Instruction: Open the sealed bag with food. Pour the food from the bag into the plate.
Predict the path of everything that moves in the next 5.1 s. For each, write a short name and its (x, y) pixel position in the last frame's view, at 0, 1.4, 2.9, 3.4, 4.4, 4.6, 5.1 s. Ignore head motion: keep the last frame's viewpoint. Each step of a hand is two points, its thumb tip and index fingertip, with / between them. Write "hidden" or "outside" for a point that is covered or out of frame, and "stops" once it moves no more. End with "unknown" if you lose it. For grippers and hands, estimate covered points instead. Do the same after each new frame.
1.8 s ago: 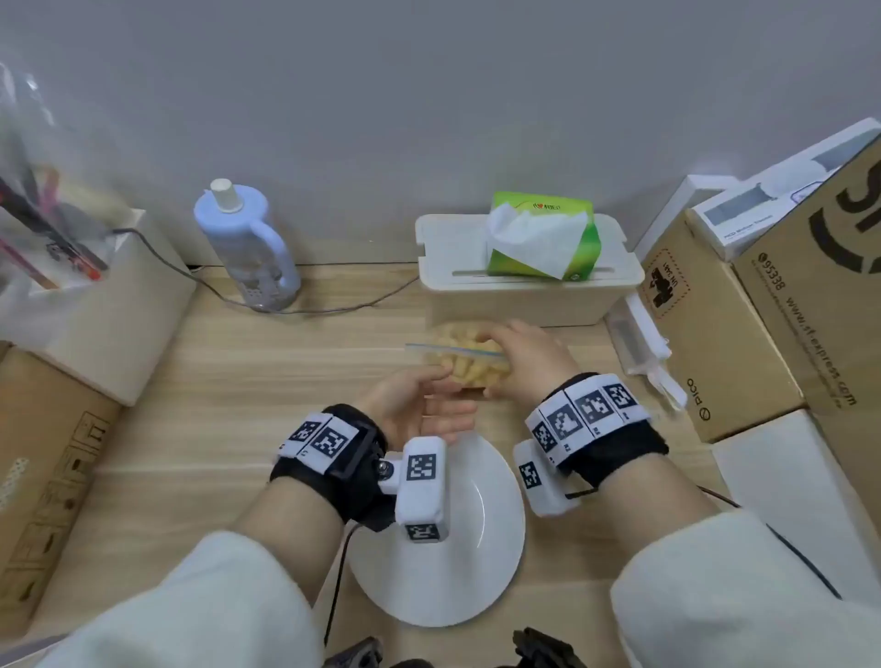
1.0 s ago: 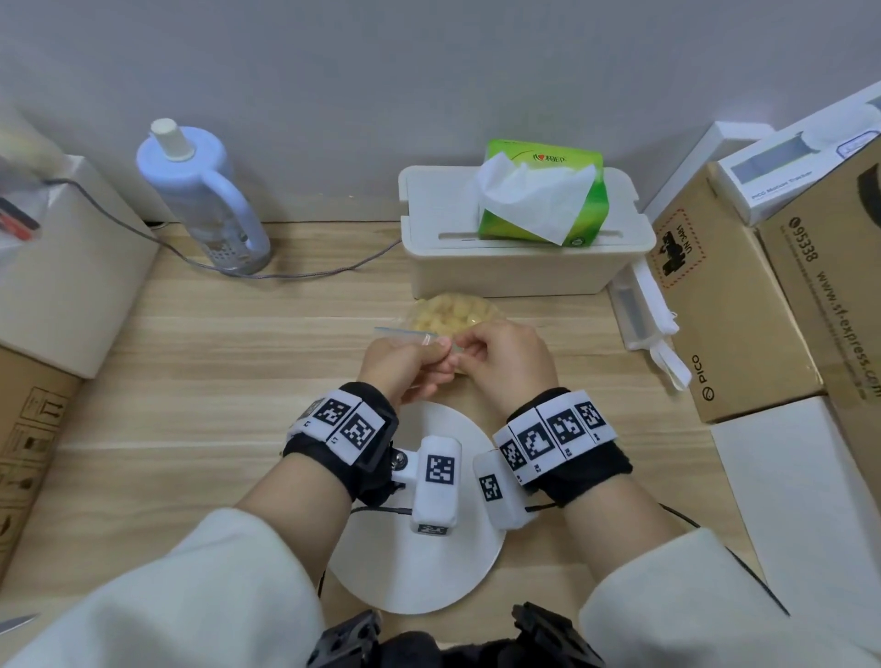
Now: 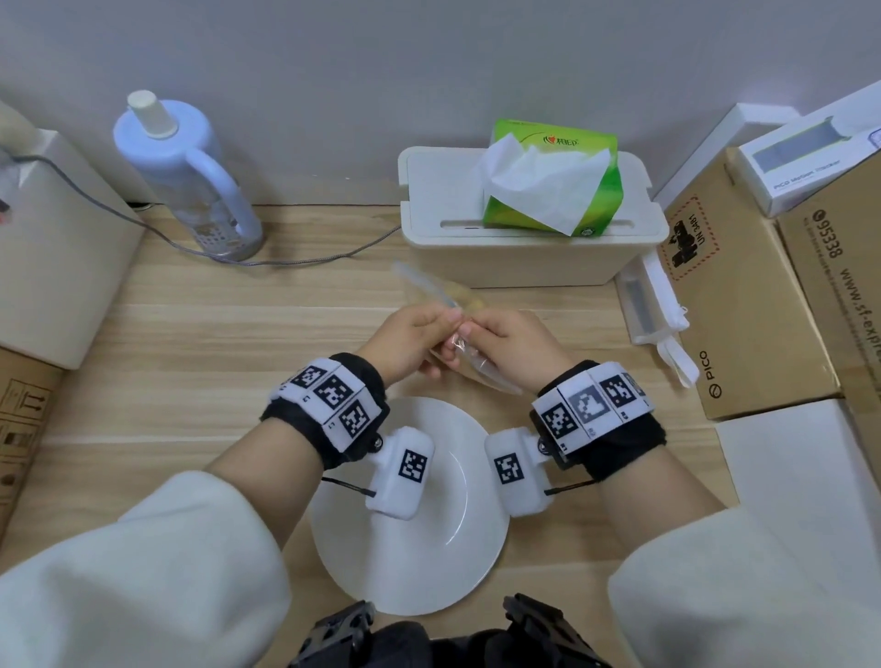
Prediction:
clear zip bag: (454, 306) (510, 325) (516, 530) (494, 525) (498, 533) (500, 537) (515, 558)
yellow food chunks: (461, 299) (476, 384) (558, 541) (531, 535) (504, 537) (504, 544) (503, 568)
left hand: (462, 307)/(468, 340) (489, 260)/(491, 276) (429, 472)/(430, 488) (393, 470)/(390, 480) (390, 471)/(393, 486) (392, 470)/(389, 486) (405, 524)/(398, 538)
right hand: (463, 325)/(459, 355) (650, 272)/(593, 278) (556, 524)/(625, 459) (525, 518)/(602, 444) (549, 497)/(596, 443) (556, 500)/(605, 446) (584, 494)/(634, 448)

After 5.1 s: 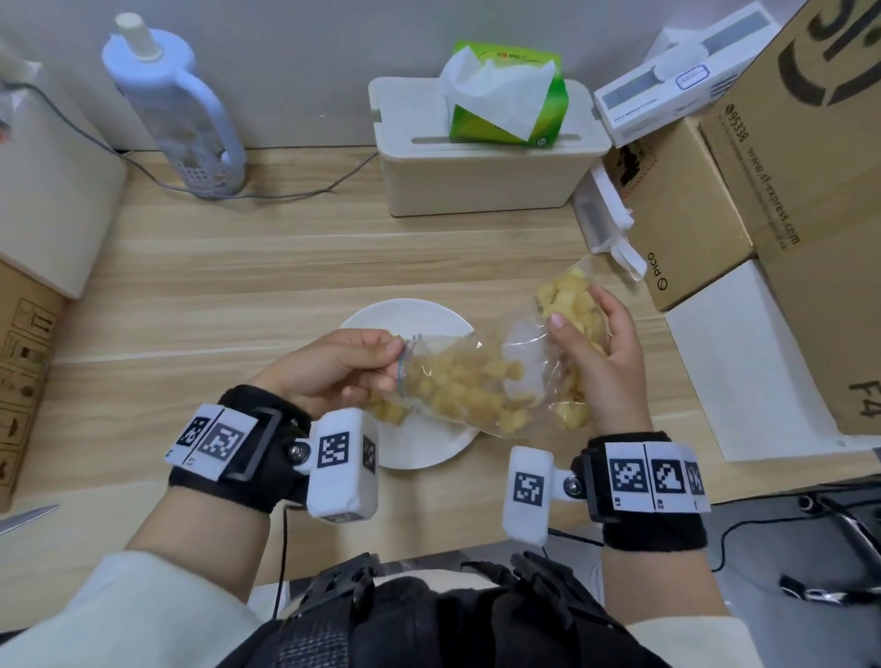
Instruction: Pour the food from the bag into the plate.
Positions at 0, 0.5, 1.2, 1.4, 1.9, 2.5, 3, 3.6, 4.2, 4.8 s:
clear zip bag: (498, 369) (480, 365) (458, 362) (457, 354) (463, 349) (462, 335) (495, 314) (495, 304) (480, 282) (502, 286)
yellow food chunks: (489, 379) (456, 376) (428, 370) (426, 367) (422, 365) (421, 360) (435, 365) (413, 375) (394, 378) (409, 385)
left hand: (406, 349)/(401, 363) (372, 358)/(371, 370) (369, 323)/(374, 334) (364, 326)/(369, 336) (364, 325)/(370, 332) (350, 329)/(358, 338) (385, 320)/(389, 333) (362, 316)/(368, 332) (352, 316)/(358, 327) (368, 306)/(374, 317)
right hand: (549, 314)/(587, 277) (539, 306)/(545, 286) (528, 319)/(524, 306) (531, 295)/(523, 279) (504, 297)/(524, 269) (494, 379)/(520, 319) (555, 337)/(548, 322) (553, 324)/(548, 312) (531, 307)/(528, 293) (556, 316)/(552, 308)

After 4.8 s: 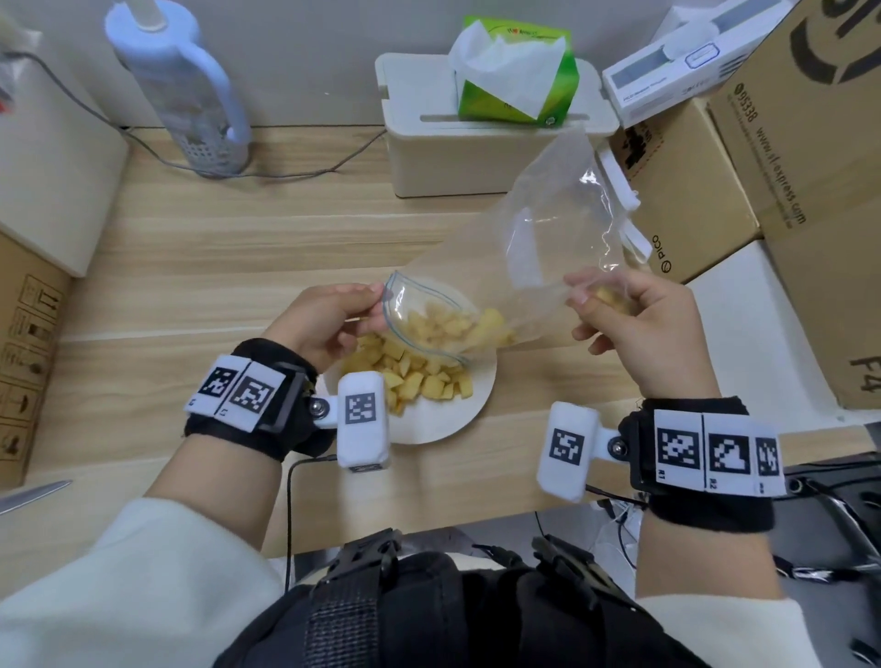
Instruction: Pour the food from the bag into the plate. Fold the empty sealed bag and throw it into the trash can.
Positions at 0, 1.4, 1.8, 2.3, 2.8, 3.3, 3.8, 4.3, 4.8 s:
clear zip bag: (516, 262) (422, 237) (436, 226) (451, 247) (417, 245) (386, 261) (434, 229) (421, 208) (442, 261)
yellow food chunks: (424, 358) (401, 368) stops
left hand: (379, 283)/(387, 294) (333, 303)/(339, 310) (333, 289)/(339, 292) (333, 167)/(400, 212) (357, 277)/(385, 194) (342, 157)/(350, 155) (369, 247)/(364, 241) (341, 204)/(353, 206) (294, 181)/(328, 199)
right hand: (570, 290)/(567, 282) (541, 236)/(556, 225) (586, 191)/(576, 198) (593, 242)/(576, 299) (490, 242)/(475, 223) (459, 211)/(450, 185) (562, 105)/(543, 109) (469, 223)/(464, 224) (505, 203)/(535, 206)

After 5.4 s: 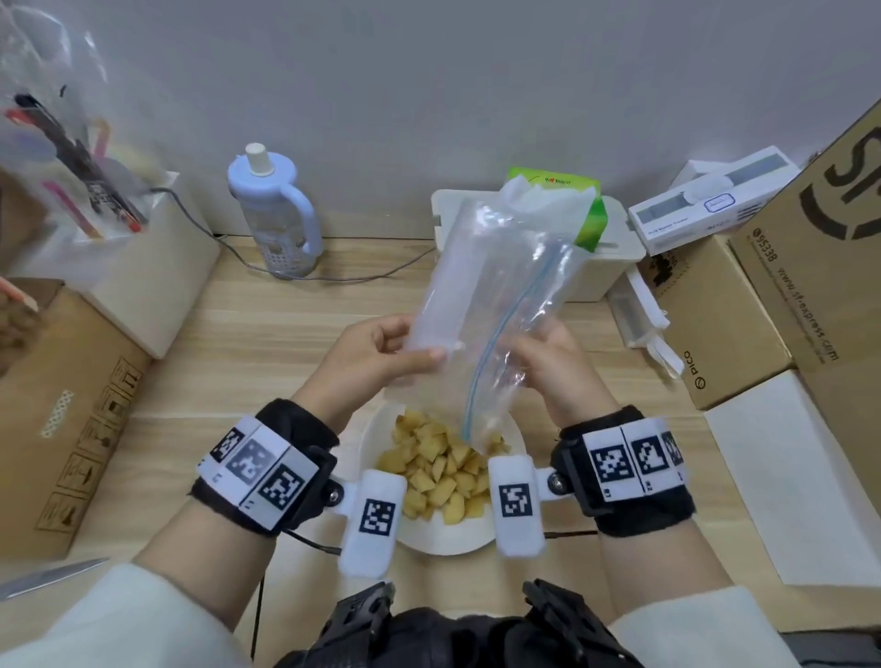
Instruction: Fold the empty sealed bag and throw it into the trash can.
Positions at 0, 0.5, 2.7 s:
clear zip bag: (482, 317) (442, 323) outside
white round plate: (442, 475) (442, 475) (417, 474)
left hand: (448, 359)/(448, 328) (419, 329)/(423, 313) outside
right hand: (491, 339)/(490, 311) (453, 326)/(461, 327) (482, 519)/(479, 492)

